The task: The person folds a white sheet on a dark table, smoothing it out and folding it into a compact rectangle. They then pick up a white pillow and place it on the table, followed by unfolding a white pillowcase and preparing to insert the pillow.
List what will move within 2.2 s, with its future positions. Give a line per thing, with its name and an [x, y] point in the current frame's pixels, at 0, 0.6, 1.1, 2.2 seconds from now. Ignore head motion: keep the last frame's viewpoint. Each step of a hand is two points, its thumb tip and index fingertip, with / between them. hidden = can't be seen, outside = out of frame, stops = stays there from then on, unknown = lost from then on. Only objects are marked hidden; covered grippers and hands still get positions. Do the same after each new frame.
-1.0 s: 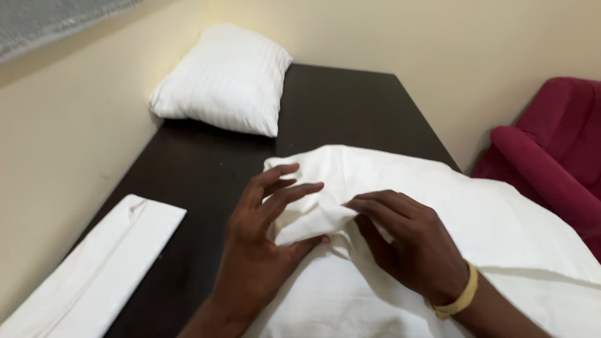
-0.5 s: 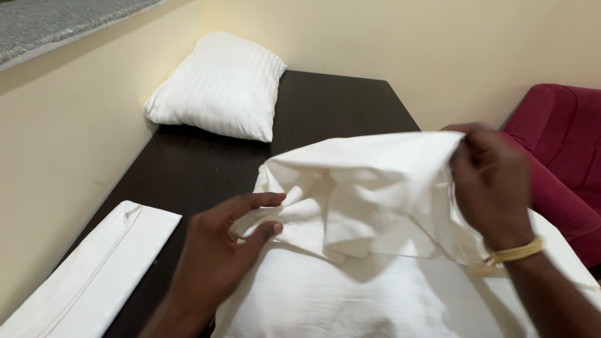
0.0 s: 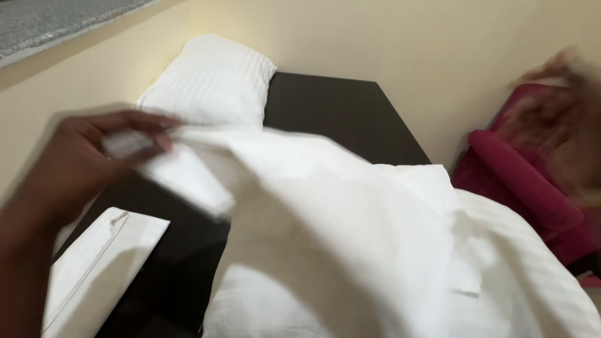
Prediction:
white pillowcase: [338, 202] [366, 209] [325, 192] [288, 205]
left hand: [162, 141]/[163, 114] [296, 186]/[292, 181] [296, 220]/[274, 188] [146, 184]/[155, 174]
right hand: [499, 121]/[469, 122] [411, 194]/[406, 169] [375, 260]/[371, 206] [380, 245]/[372, 212]

